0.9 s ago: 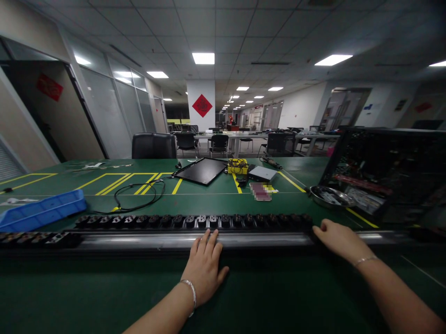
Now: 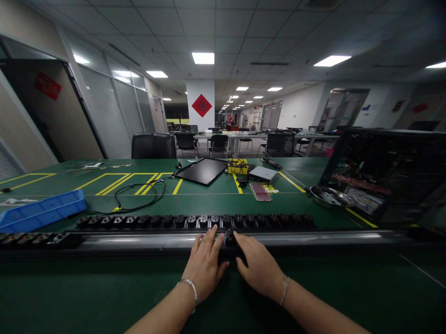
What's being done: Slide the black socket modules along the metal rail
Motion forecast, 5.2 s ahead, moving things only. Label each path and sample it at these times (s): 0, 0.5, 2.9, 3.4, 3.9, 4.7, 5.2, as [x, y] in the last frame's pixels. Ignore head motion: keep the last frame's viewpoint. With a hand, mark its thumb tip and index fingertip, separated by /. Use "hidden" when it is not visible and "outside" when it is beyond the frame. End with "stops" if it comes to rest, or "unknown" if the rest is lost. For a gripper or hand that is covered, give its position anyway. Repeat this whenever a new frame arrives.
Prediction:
black socket module: [229, 238] [202, 238] hidden hidden hidden hidden hidden
black socket module: hidden [402, 238] [402, 238] [402, 238] [402, 238] [365, 245] [360, 241]
right hand: [242, 259]/[232, 236] [263, 253]/[260, 250] [240, 263]/[230, 259] [212, 270]/[208, 270] [193, 289]/[185, 274] [365, 236]/[367, 232] [355, 234]/[353, 233]

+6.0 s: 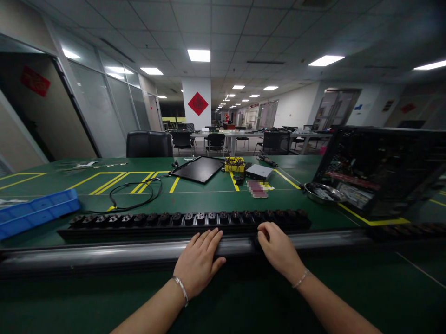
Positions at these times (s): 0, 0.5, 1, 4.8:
black socket module: [259, 240] [232, 243] [214, 244] hidden
left hand: [223, 259]/[223, 233] [225, 269]/[237, 248] [219, 256]/[221, 250] unknown
right hand: [261, 232]/[258, 234] [244, 247]/[240, 246] [234, 260]/[231, 260] [234, 259]/[231, 259]

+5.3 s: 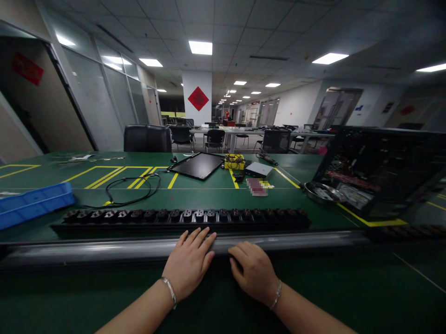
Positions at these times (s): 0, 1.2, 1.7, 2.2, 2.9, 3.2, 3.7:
black socket module: [374, 235] [370, 235] [370, 236] [341, 237] [290, 238] [276, 240] [243, 244]
right hand: [234, 259]/[229, 257] [361, 229]/[377, 229] [366, 230]/[377, 229] unknown

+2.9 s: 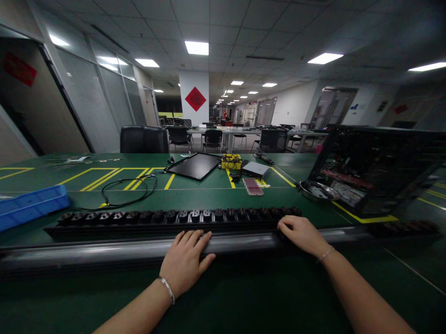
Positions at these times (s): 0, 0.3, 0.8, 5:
black socket module: [283, 236] [269, 238] [236, 243] hidden
right hand: [281, 224]/[281, 231] [267, 227]/[265, 232] [241, 249]/[235, 241] [234, 248]/[225, 235]

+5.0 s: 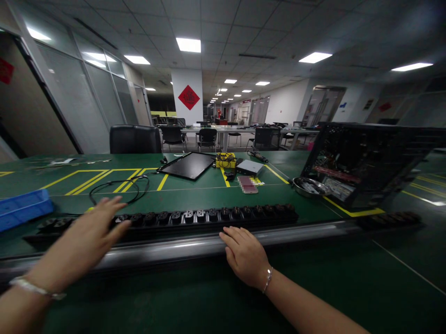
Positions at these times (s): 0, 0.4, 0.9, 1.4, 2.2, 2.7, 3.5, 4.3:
black socket module: [366, 223] [366, 223] [366, 223] [365, 224] [364, 225] [352, 226] [305, 227] [264, 234]
right hand: [228, 247]/[219, 235] [228, 248]/[220, 235] [306, 207]/[305, 201] unknown

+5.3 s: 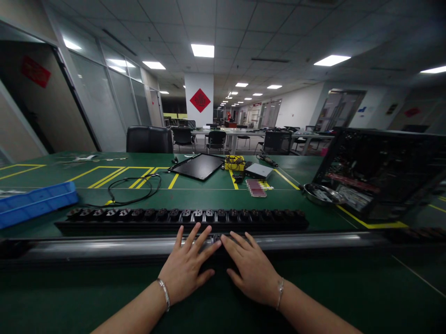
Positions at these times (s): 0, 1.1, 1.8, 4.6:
black socket module: [215, 240] [207, 242] [196, 241] hidden
left hand: [210, 266]/[221, 243] [213, 259]/[218, 247] [207, 257]/[207, 248] unknown
right hand: [233, 269]/[221, 239] [236, 265]/[223, 247] [236, 264]/[227, 255] [234, 265]/[227, 255]

